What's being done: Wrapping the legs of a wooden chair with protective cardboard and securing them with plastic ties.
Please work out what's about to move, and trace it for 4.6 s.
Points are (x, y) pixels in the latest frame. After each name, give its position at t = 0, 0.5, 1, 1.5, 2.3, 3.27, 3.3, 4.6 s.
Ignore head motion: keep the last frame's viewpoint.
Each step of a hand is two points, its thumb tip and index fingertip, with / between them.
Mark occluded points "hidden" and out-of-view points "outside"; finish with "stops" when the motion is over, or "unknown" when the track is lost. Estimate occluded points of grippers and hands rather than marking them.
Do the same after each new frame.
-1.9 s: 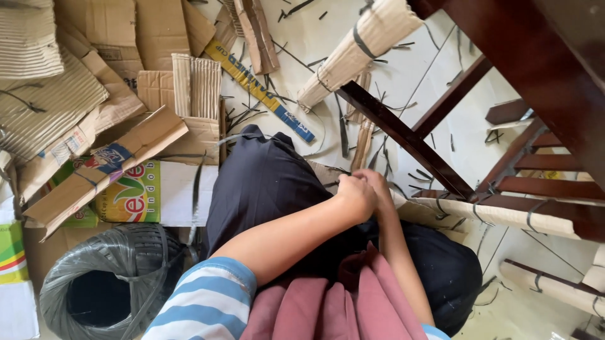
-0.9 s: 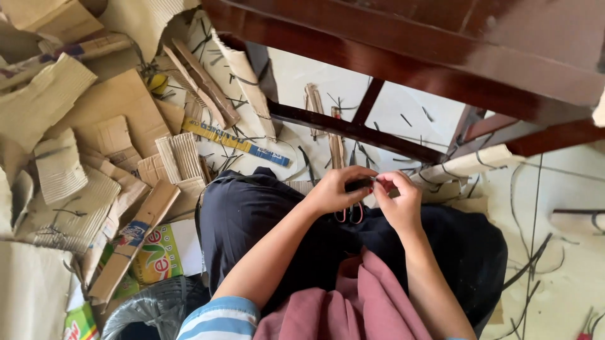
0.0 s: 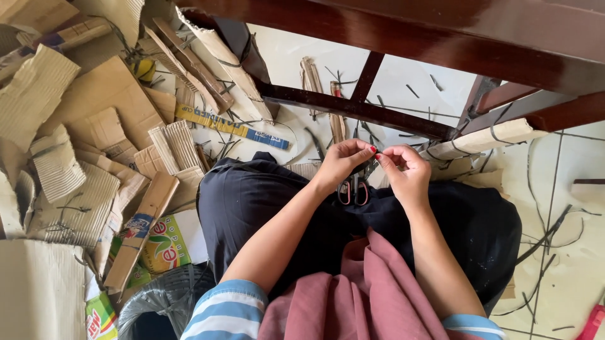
short black plastic tie: (374, 157) (390, 150) (379, 139) (380, 142) (338, 182) (251, 195) (243, 198) (174, 194)
left hand: (375, 148)/(375, 148) (357, 134)/(362, 139) (377, 164)/(378, 165) (361, 140)/(366, 147) (276, 115)/(278, 122) (189, 186)/(205, 185) (183, 190)/(200, 187) (176, 250)/(206, 231)
right hand: (377, 154)/(382, 152) (403, 145)/(406, 147) (374, 156)/(378, 154) (382, 153)/(386, 150) (352, 198)/(367, 182) (230, 187)/(228, 171) (220, 189)/(218, 176) (162, 191)/(164, 194)

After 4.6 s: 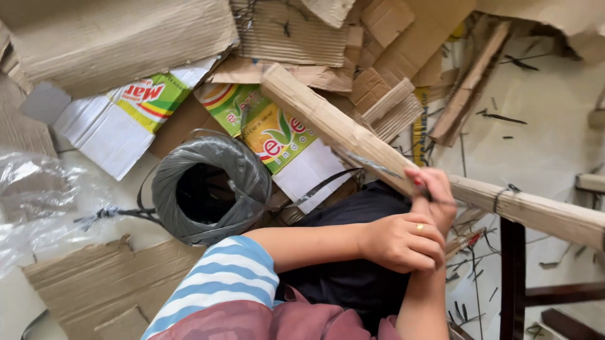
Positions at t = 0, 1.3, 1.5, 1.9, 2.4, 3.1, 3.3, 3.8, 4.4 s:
long folded cardboard strip: (345, 134) outside outside (536, 301) (510, 289) (502, 294) stops
short black plastic tie: (421, 191) outside outside (517, 329) (517, 307) outside outside (506, 329) (497, 290)
left hand: (420, 267)/(427, 267) outside/(519, 316) outside/(516, 303) (527, 293)/(579, 294) (485, 268)/(511, 262) (509, 331)/(542, 330) outside (512, 327)/(498, 331) (467, 293)/(455, 286)
right hand: (418, 175)/(408, 172) outside outside (519, 319)/(545, 322) (507, 318)/(533, 315) outside outside outside (517, 297)/(530, 290)

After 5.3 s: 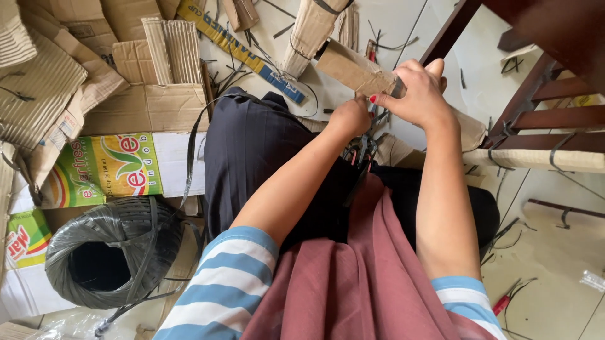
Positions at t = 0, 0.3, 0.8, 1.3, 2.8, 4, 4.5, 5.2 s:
short black plastic tie: (395, 89) (396, 91) (394, 88) (404, 103) (396, 86) (398, 95) (410, 89) (406, 85)
left hand: (365, 114)/(361, 101) (373, 117)/(368, 116) (380, 129)/(374, 124) (396, 142)/(390, 138) (388, 103)/(391, 54) (392, 127)/(383, 120) (402, 87)/(401, 84) (405, 85)/(392, 88)
right hand: (371, 98)/(390, 87) (370, 102)/(392, 78) (407, 97)/(393, 87) (398, 93)/(398, 94) (397, 80)/(407, 81) (413, 75)/(415, 76) (418, 89)/(420, 97) (400, 91)/(410, 83)

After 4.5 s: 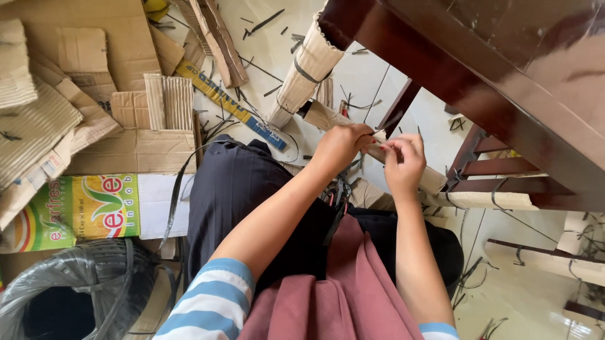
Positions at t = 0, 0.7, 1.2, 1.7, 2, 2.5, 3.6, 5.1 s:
scissors with black and red handles: (338, 196) (338, 196) (338, 196) (338, 196) (338, 196) (338, 196) (336, 192) (382, 198)
short black plastic tie: (376, 139) (373, 136) (364, 138) (365, 143) (367, 142) (365, 140) stops
short black plastic tie: (333, 228) (333, 228) (333, 228) (333, 228) (333, 228) (333, 228) (333, 228) (412, 243)
left hand: (370, 138)/(369, 135) (372, 136)/(362, 138) (361, 127)/(357, 131) (359, 141)/(363, 137) (366, 149)/(365, 145) (351, 163)/(349, 163) (354, 156)/(348, 169) (360, 209)/(365, 180)
right hand: (383, 139)/(385, 146) (368, 140)/(376, 135) (363, 138)/(361, 140) (370, 144)/(368, 145) (371, 140)/(365, 139) (375, 132)/(377, 134) (331, 200)/(343, 204) (402, 224)/(371, 227)

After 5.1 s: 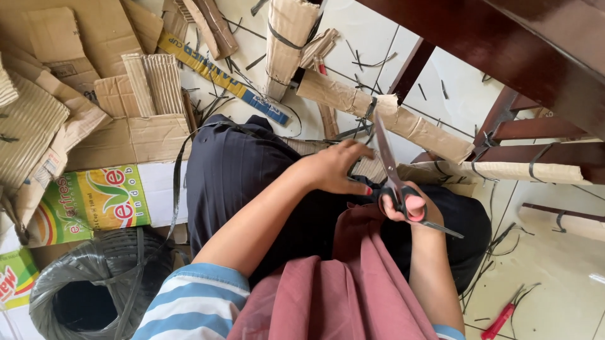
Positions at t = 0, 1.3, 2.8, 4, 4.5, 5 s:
scissors with black and red handles: (393, 178) (339, 178) stops
short black plastic tie: (430, 225) (354, 118) (333, 111) (331, 102) stops
left hand: (368, 193)/(373, 157) (338, 123)/(344, 112) (328, 110)/(332, 108) (320, 103)/(323, 95) (324, 105)/(326, 101) (327, 106)/(325, 95)
right hand: (418, 205)/(384, 207) (346, 122)/(352, 125) (346, 104)/(347, 103) (343, 100)/(341, 102) (344, 100)/(342, 104) (341, 101)/(338, 107)

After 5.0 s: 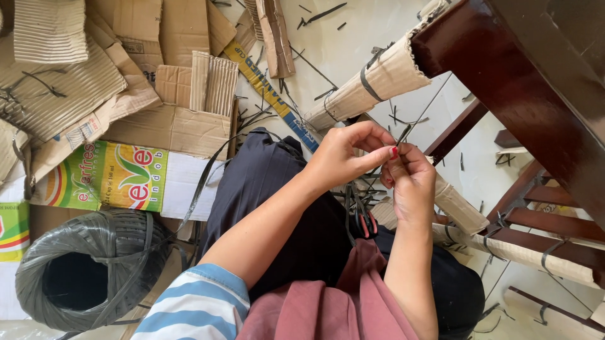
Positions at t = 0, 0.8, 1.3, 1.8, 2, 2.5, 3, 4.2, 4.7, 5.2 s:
short black plastic tie: (394, 147) (394, 149) (390, 149) (393, 150) (394, 151) (402, 158) (421, 166) (365, 229) (426, 202) (457, 205)
left hand: (391, 152)/(392, 142) (393, 147)/(391, 135) (385, 141)/(390, 135) (386, 147)/(387, 144) (388, 152)/(383, 149) (391, 137)/(396, 136) (399, 193)/(393, 199) (289, 125)/(284, 123) (405, 224)/(411, 219) (425, 222)/(427, 222)
right hand: (393, 150)/(388, 154) (392, 154)/(387, 153) (390, 155)/(385, 155) (386, 157)/(383, 156) (396, 153)/(400, 149) (416, 160)/(408, 162) (466, 163)/(466, 159) (364, 239)/(364, 242) (423, 197)/(421, 200) (461, 201)/(465, 201)

